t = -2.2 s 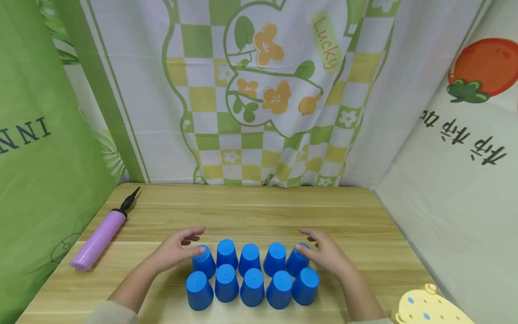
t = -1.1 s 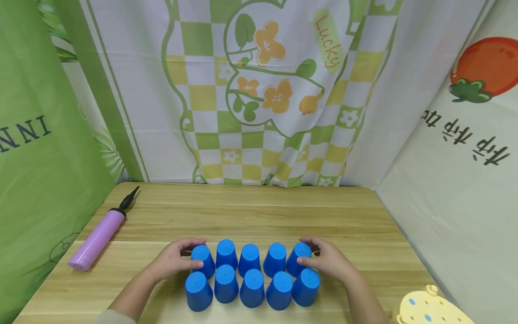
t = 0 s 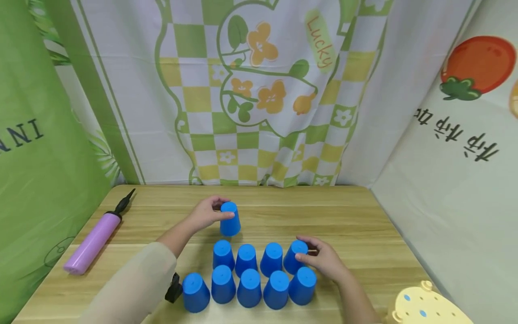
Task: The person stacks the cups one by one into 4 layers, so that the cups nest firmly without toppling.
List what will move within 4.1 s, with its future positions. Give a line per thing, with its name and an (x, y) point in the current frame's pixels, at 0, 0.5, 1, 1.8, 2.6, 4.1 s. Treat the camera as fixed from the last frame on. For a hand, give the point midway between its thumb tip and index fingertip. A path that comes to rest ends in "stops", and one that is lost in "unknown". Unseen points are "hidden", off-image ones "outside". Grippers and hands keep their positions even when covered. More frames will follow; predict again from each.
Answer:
blue plastic cup: (230, 219) (239, 227) stops
blue plastic cup: (295, 257) (295, 255) (295, 255) (290, 230) (265, 223) (261, 230)
blue plastic cup: (195, 293) (195, 293) (195, 293) (195, 293) (197, 286) (187, 262)
left hand: (236, 207) (246, 216) (246, 218) (207, 237) (201, 268) (191, 247)
right hand: (299, 244) (299, 244) (300, 242) (295, 218) (269, 212) (269, 215)

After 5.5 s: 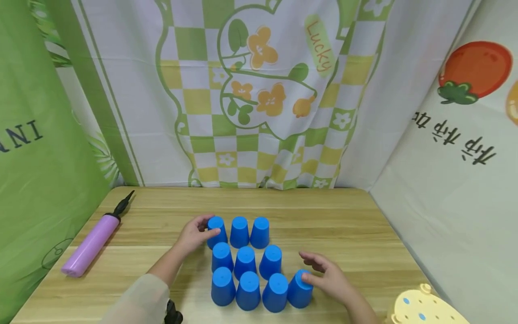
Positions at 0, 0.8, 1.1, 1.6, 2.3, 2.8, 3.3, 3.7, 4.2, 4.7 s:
blue plastic cup: (300, 289) (301, 288) (302, 283) (302, 262) (290, 237) (285, 233) stops
blue plastic cup: (223, 286) (223, 286) (223, 286) (223, 286) (223, 286) (223, 286) (223, 286) (223, 285) (223, 287) (216, 265)
left hand: (222, 220) (224, 221) (223, 222) (208, 224) (204, 243) (212, 262) (225, 272) (228, 272) (228, 272) (217, 252)
right hand: (303, 261) (303, 276) (305, 270) (306, 249) (294, 225) (288, 222) (284, 222) (284, 222) (286, 222) (293, 229)

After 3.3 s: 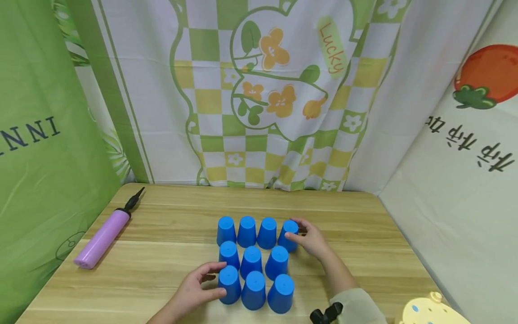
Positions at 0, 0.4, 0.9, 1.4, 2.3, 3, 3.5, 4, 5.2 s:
blue plastic cup: (229, 284) (229, 284) (229, 286) (223, 264) (231, 211) (236, 209) stops
blue plastic cup: (281, 293) (281, 293) (281, 293) (281, 293) (281, 293) (281, 294) (282, 294) (282, 294) (293, 266)
left hand: (232, 271) (234, 271) (234, 271) (224, 250) (234, 200) (240, 198) (240, 199) (229, 210) (235, 245)
right hand: (291, 224) (291, 224) (294, 224) (300, 231) (298, 266) (289, 280) (286, 281) (285, 282) (300, 255)

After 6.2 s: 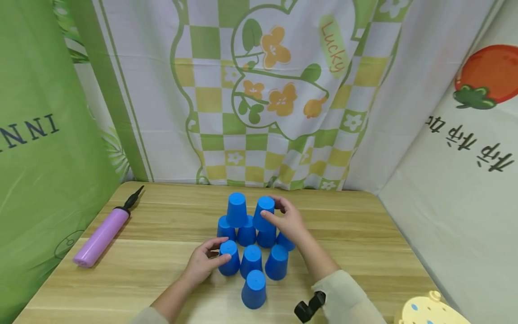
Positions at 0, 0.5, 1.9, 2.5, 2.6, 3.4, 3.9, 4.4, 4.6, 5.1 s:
blue plastic cup: (277, 262) (277, 262) (278, 262) (279, 261) (281, 258) (287, 218) (283, 215) stops
right hand: (269, 203) (265, 202) (280, 250) (283, 248) (284, 245) (291, 208) (287, 204) (288, 203) (290, 204) (297, 217)

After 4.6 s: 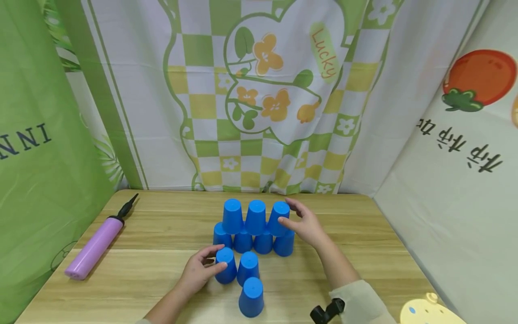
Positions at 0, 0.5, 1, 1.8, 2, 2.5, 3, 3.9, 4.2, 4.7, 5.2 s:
blue plastic cup: (226, 265) (226, 265) (226, 265) (224, 235) (229, 215) (243, 192) stops
blue plastic cup: (252, 297) (252, 297) (252, 297) (251, 296) (251, 296) (250, 298) (251, 299) (265, 285) (276, 269) (287, 242) (289, 215)
left hand: (231, 251) (231, 251) (231, 252) (226, 224) (230, 204) (245, 180) (249, 179) (235, 189) (228, 204) (235, 232) (249, 254)
right hand: (285, 208) (293, 221) (273, 259) (256, 281) (253, 283) (253, 285) (254, 286) (270, 271) (281, 256) (295, 231) (298, 204)

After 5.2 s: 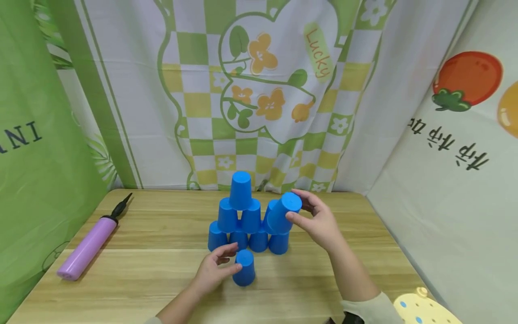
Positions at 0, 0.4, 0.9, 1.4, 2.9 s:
blue plastic cup: (284, 212) (281, 199) (271, 191) (267, 192) (266, 193)
blue plastic cup: (244, 267) (244, 268) (244, 267) (236, 267) (240, 165)
left hand: (244, 252) (249, 254) (249, 256) (241, 254) (242, 154)
right hand: (293, 202) (287, 187) (276, 179) (270, 179) (272, 180)

